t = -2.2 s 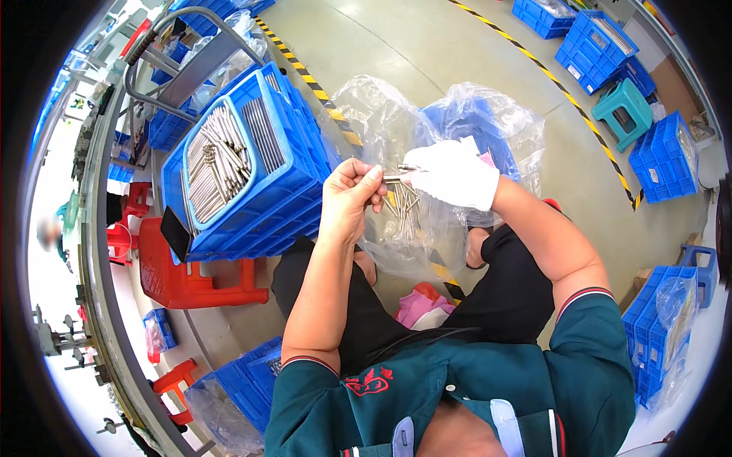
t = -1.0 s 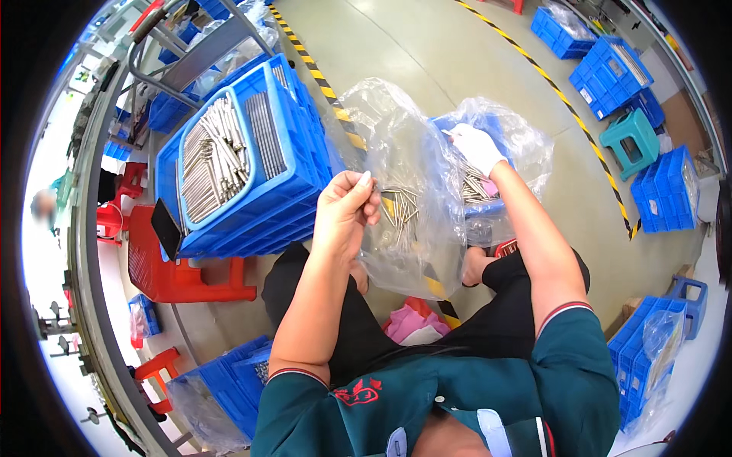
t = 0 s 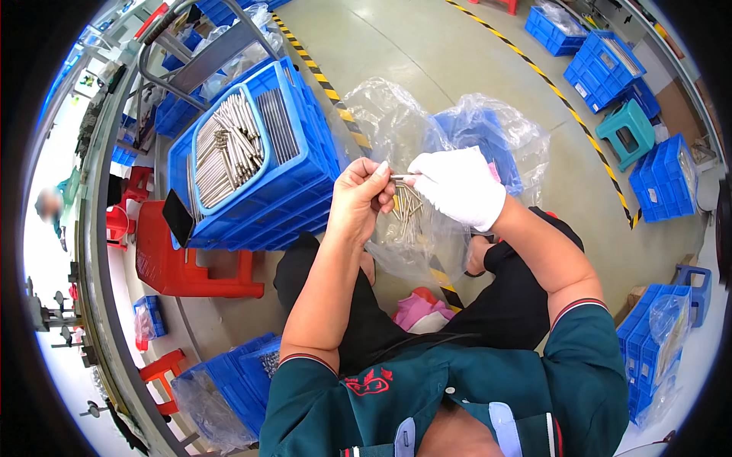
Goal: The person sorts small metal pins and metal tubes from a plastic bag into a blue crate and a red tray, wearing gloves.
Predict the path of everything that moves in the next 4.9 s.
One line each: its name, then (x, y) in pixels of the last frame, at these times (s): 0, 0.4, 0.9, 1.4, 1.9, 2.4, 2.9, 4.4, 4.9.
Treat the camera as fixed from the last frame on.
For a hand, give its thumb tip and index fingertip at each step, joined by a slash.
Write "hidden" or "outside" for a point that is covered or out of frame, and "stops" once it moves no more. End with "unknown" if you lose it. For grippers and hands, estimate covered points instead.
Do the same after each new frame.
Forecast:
left hand: (385, 165)/(383, 174) (400, 168)/(395, 175) (368, 172)/(365, 178) (340, 190)/(342, 196) (321, 205)/(323, 213) (319, 212)/(321, 217) (320, 212)/(323, 218) (331, 206)/(334, 210) (329, 195)/(334, 201)
right hand: (415, 178)/(425, 179) (425, 177)/(428, 181) (489, 182)/(490, 185) (402, 191)/(402, 191) (414, 198)/(417, 199) (403, 187)/(403, 185) (404, 185)/(405, 187) (402, 180)/(406, 184) (415, 179)/(418, 178)

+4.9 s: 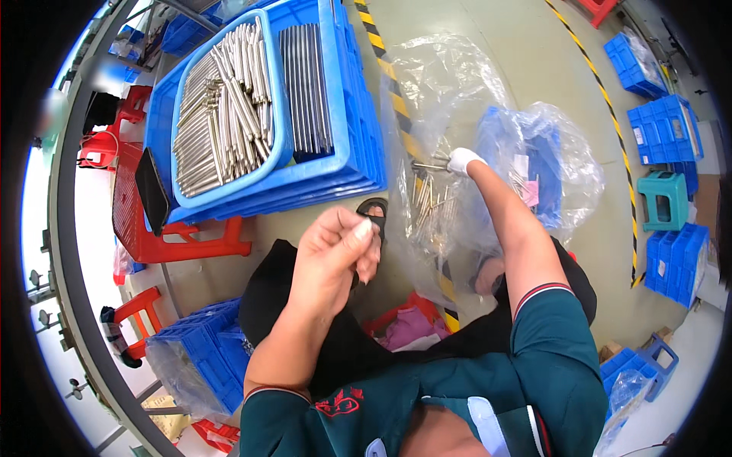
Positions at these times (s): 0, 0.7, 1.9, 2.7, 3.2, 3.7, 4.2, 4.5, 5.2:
small bunch of metal tubes: (432, 165) (461, 215) (457, 236) (446, 254) (444, 262) (442, 258) (455, 256) (543, 160) (469, 201)
left hand: (364, 225)/(369, 232) (415, 203)/(420, 214) (427, 222)/(421, 219) (421, 217)/(420, 219) (438, 237)/(432, 233) (440, 227)/(432, 228) (453, 224)/(449, 225) (432, 201)/(427, 203) (446, 157)/(455, 162)
right hand: (450, 168)/(453, 166) (480, 236)/(484, 228) (475, 254)/(477, 245) (461, 269)/(466, 255) (456, 274)/(465, 261) (453, 272)/(459, 263) (467, 265)/(467, 269) (553, 173)/(542, 184) (490, 212)/(480, 218)

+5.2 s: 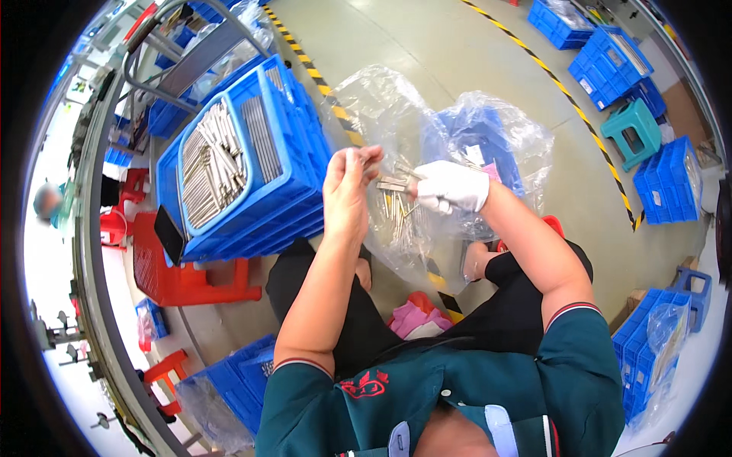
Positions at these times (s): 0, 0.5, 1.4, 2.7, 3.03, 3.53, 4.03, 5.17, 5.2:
clear plastic bag: (389, 169) (389, 169) (389, 169) (389, 169) (389, 169) (389, 169) (389, 169) (385, 198) (386, 197)
small bunch of metal tubes: (397, 183) (424, 183) (416, 157) (397, 172) (408, 172) (491, 110) hidden hidden hidden
left hand: (354, 152)/(365, 154) (353, 160)/(367, 170) (383, 181)/(393, 185) (355, 179)/(354, 186) (367, 178)/(364, 185) (355, 170)/(360, 176) (325, 184)/(333, 188) (383, 253)/(378, 250) (383, 256)/(376, 253)
right hand: (416, 185)/(413, 194) (414, 153)/(406, 164) (422, 135)/(419, 140) (408, 168)/(426, 173) (419, 165)/(432, 173) (483, 105)/(484, 119) (489, 169)/(492, 171) (443, 214)/(446, 214) (444, 214)/(447, 214)

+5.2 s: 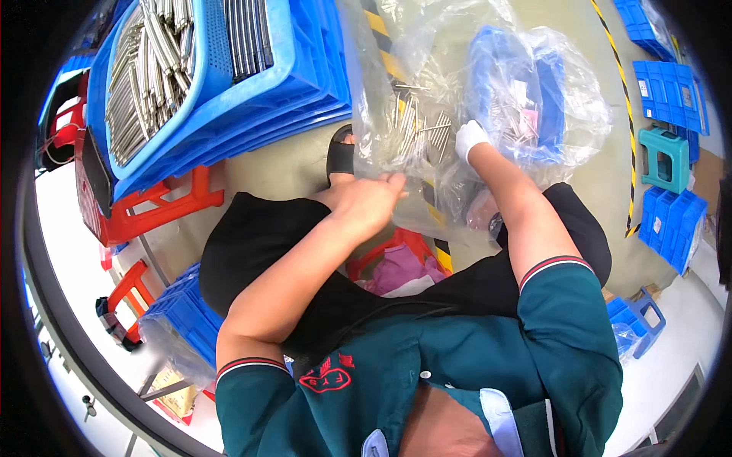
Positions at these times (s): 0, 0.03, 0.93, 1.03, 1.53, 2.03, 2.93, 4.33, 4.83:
clear plastic bag: (414, 114) (414, 112) (420, 94) (425, 86) (414, 63) (434, 73) stops
small bunch of metal tubes: hidden hidden hidden hidden hidden (430, 79) (419, 303) (424, 381) (448, 358)
left hand: (398, 192)/(390, 185) (394, 192)/(385, 185) (370, 171)/(354, 167) (382, 173)/(367, 169) (357, 177)/(343, 171) (370, 148)/(361, 150) (360, 272)/(373, 272) (355, 373)/(367, 373) (382, 361)/(386, 358)
right hand: (463, 143)/(465, 143) (464, 143)/(467, 143) (444, 141)/(443, 143) (437, 117)/(435, 118) (418, 89)/(418, 92) (446, 83)/(448, 83) (453, 337)/(464, 312) (412, 391)/(415, 375) (433, 364)/(435, 345)

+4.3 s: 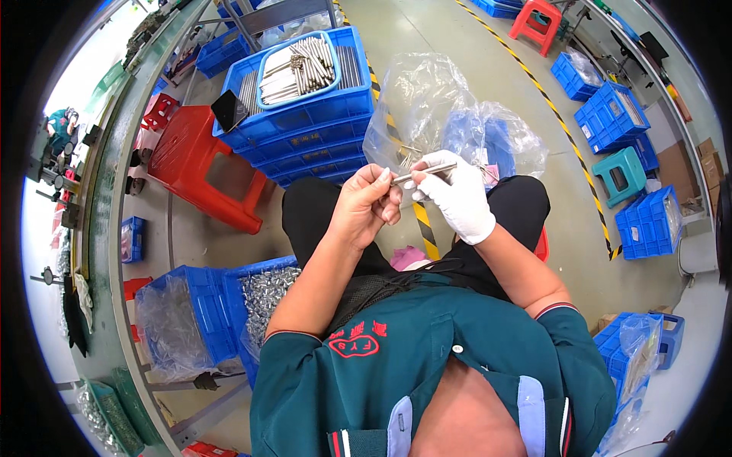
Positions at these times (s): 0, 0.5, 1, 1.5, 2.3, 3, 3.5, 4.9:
red plastic tray: (541, 243) (541, 243) (541, 243) (541, 243) (509, 251) (514, 249) (527, 256) (305, 61)
small bunch of metal tubes: (423, 173) (434, 173) (498, 188) (531, 238) hidden hidden hidden hidden
left hand: (385, 172)/(391, 181) (399, 172)/(401, 178) (402, 168)/(408, 172) (391, 161)/(396, 166) (374, 174)/(378, 178) (388, 183)/(391, 187) (388, 171)/(389, 175) (349, 173)/(352, 168)
right hand: (418, 176)/(417, 168) (427, 176)/(426, 170) (498, 186)/(494, 185) (527, 232)/(522, 237) (513, 263)/(515, 268) (496, 272)/(491, 272) (513, 286)/(513, 286) (326, 50)/(333, 61)

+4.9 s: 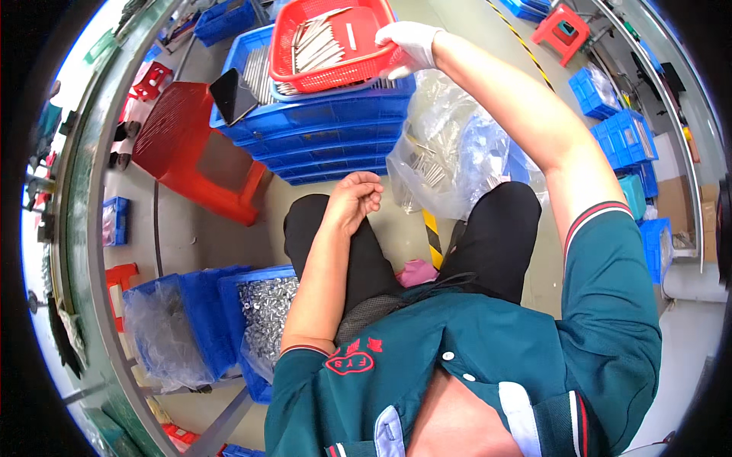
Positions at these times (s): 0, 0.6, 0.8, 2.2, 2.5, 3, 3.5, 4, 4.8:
clear plastic bag: (435, 143) (435, 143) (424, 133) (471, 120) (544, 121) (522, 144) (510, 153) stops
left hand: (373, 184)/(377, 178) (392, 192)/(370, 171) (396, 181)/(373, 167) (508, 93)/(504, 85) (595, 123)/(600, 118) (552, 170)/(542, 163) (450, 176)/(447, 176) (418, 154)/(420, 147) (353, 217)/(357, 206)
right hand: (367, 36)/(370, 49) (495, 80)/(507, 70) (465, 135)/(477, 131) (481, 147)/(483, 120) (515, 134)/(516, 120) (536, 151)/(539, 146) (537, 153)/(537, 153) (513, 144)/(514, 135) (525, 214)/(520, 200)

